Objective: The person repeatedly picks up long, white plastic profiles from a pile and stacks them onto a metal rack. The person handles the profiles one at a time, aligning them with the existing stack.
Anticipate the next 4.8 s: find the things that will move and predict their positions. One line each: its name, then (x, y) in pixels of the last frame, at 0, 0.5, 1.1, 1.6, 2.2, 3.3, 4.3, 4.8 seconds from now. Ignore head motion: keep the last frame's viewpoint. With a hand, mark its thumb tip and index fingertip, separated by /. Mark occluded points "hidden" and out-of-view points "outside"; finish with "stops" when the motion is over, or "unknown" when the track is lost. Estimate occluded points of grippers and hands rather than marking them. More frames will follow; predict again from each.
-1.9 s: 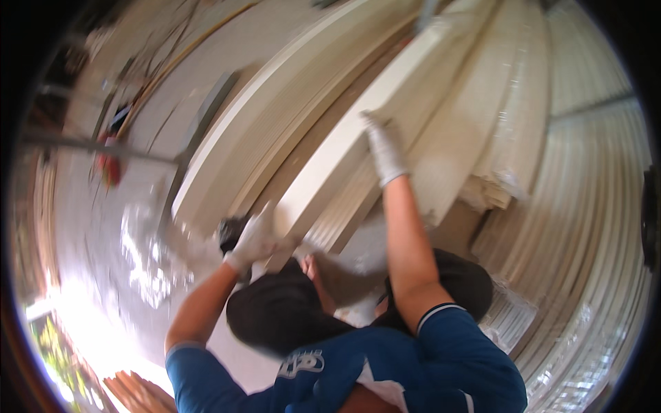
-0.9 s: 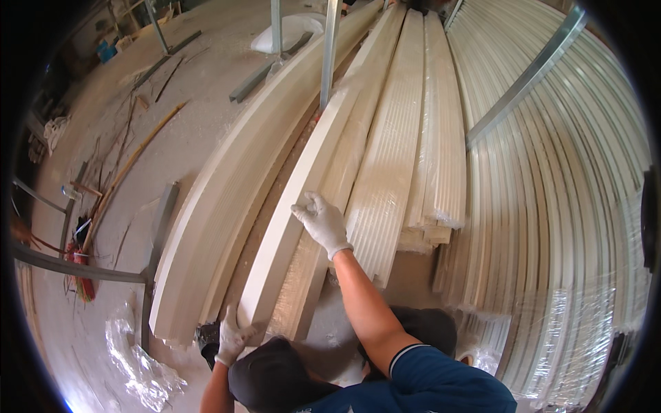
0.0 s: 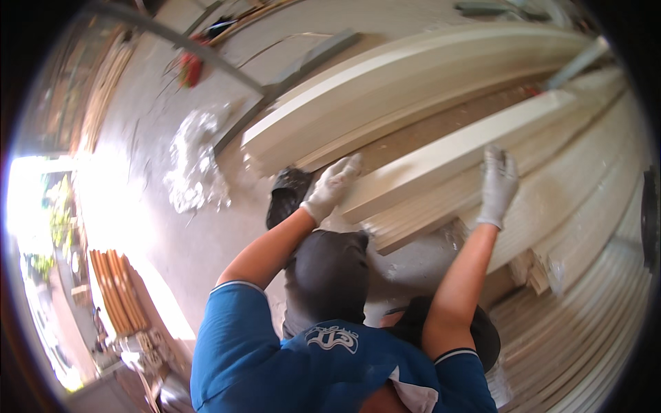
bundle of white plastic profiles: (377, 83) (377, 83) (332, 91) (327, 85) (316, 90) (339, 100) (401, 56) (410, 51)
left hand: (354, 158)/(358, 162) (199, 178)/(222, 180) (242, 153)/(263, 153) (274, 165)/(262, 129) (264, 167)/(260, 138) (266, 133)/(285, 132) (277, 114)/(291, 122) (295, 102)/(309, 103)
right hand: (488, 147)/(494, 147) (403, 109)/(408, 105) (303, 146)/(263, 111) (304, 149)/(264, 123) (291, 150)/(258, 131) (313, 131)/(322, 142) (313, 144)/(327, 149) (392, 72)/(409, 87)

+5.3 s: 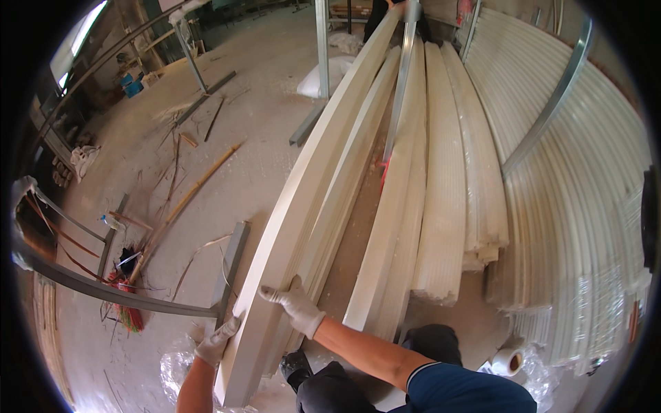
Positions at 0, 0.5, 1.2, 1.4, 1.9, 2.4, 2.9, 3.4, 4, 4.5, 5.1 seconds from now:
bundle of white plastic profiles: (302, 196) (233, 42) hidden hidden hidden (564, 86) (470, 154) (426, 235) (442, 204) (437, 215) (442, 210)
left hand: (235, 321)/(244, 313) (48, 321)/(104, 337) unknown
right hand: (260, 292)/(278, 277) (73, 228)/(145, 222) unknown

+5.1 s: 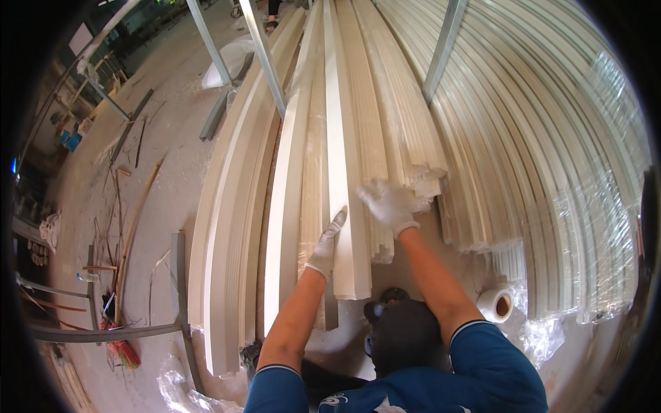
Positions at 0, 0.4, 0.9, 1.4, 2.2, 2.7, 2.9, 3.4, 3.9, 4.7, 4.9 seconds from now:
bundle of white plastic profiles: (344, 155) (341, 152) (340, 153) (339, 153) (336, 159) (342, 170) (341, 153) (341, 148) (341, 152) (362, 147) (360, 144)
left hand: (343, 214)/(350, 210) (335, 213)/(343, 210) (331, 213)/(339, 208) (331, 211)/(339, 207) (332, 209)/(341, 204) (335, 211)/(344, 201) (334, 208)/(341, 203) (332, 208)/(341, 202) (331, 209)/(337, 197) (360, 209)/(370, 202) (357, 209)/(368, 201)
right hand: (363, 188)/(378, 177) (371, 192)/(384, 166) (370, 204)/(378, 183) (374, 190)/(385, 167) (360, 252)/(362, 253) (381, 217)/(391, 191) (370, 230)/(372, 207) (370, 229)/(373, 206) (370, 232)/(380, 214) (368, 250)/(391, 216) (366, 252)/(389, 216)

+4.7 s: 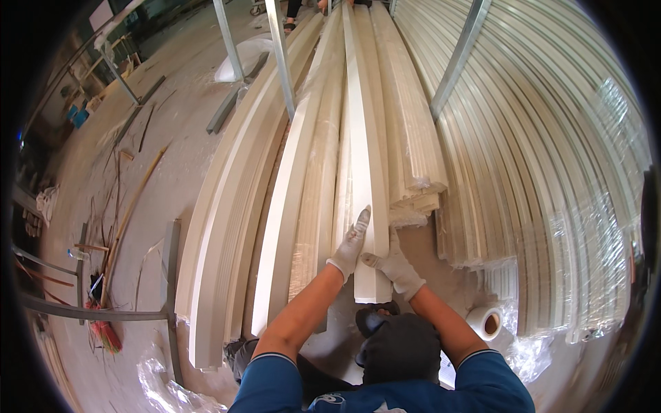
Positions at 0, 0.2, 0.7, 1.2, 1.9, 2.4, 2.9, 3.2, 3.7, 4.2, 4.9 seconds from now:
bundle of white plastic profiles: (367, 155) (365, 153) (357, 166) (357, 162) (369, 158) (367, 155) (392, 163) (439, 155) (426, 140) (338, 148) (338, 148)
bundle of white plastic profiles: (227, 194) (227, 194) (227, 194) (227, 194) (227, 194) (227, 194) (227, 194) (227, 194) (227, 194) (227, 194) (230, 248)
left hand: (359, 216)/(369, 210) (356, 215)/(368, 209) (367, 216)/(371, 204) (364, 216)/(372, 207) (348, 208)/(368, 199) (366, 220)/(373, 213) (400, 221)/(389, 210) (451, 223)/(429, 193) (455, 216)/(435, 190) (151, 359)/(158, 352) (192, 361)/(207, 350)
right hand: (364, 257)/(389, 226) (361, 258)/(387, 225) (383, 245)/(379, 235) (384, 243)/(377, 238) (415, 179)/(431, 162) (369, 266)/(390, 233) (403, 266)/(406, 230) (456, 236)/(449, 212) (476, 211)/(460, 216) (400, 171)/(403, 157) (201, 312)/(218, 307)

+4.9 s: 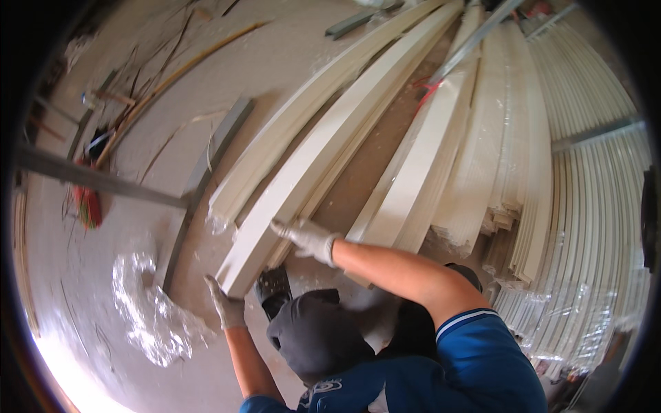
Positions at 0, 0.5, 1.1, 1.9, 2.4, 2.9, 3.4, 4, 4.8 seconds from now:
bundle of white plastic profiles: (315, 160) (331, 138) (302, 146) (307, 137) (316, 140) (332, 153) (334, 154) (332, 151) (290, 115)
left hand: (204, 275)/(224, 264) (206, 278)/(224, 267) (187, 266)/(199, 257) (182, 267)/(197, 258) (196, 279)/(209, 270) (216, 293)/(221, 293) (221, 295)/(227, 295) (223, 283)/(226, 279) (195, 194)/(203, 192)
right hand: (270, 223)/(276, 221) (276, 215)/(294, 211) (253, 192)/(269, 191) (261, 189)/(266, 193) (287, 197)/(275, 196) (315, 206)/(284, 202) (320, 208)/(289, 202) (321, 192)/(294, 190) (251, 135)/(258, 143)

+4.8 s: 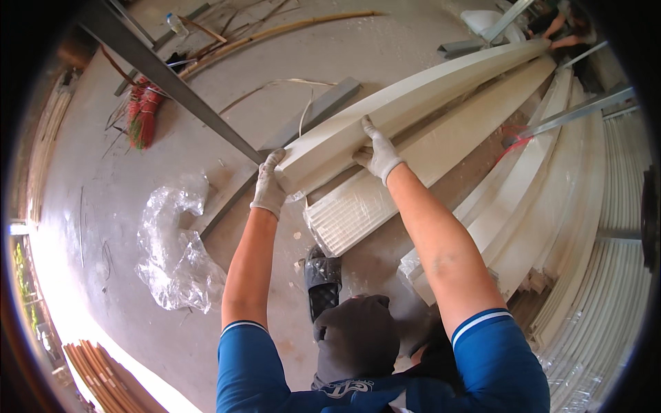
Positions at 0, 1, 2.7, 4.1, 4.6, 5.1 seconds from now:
bundle of white plastic profiles: (398, 112) (397, 101) (391, 99) (394, 96) (373, 118) (373, 118)
left hand: (280, 151)/(286, 151) (273, 154)/(284, 159) (282, 188)/(280, 181) (295, 158)/(277, 144) (263, 169)/(259, 169) (315, 220)/(302, 220)
right hand: (362, 116)/(360, 126) (302, 135)/(324, 134) (331, 152)/(321, 129) (327, 153)/(312, 122) (420, 160)/(424, 168) (385, 216)/(378, 220)

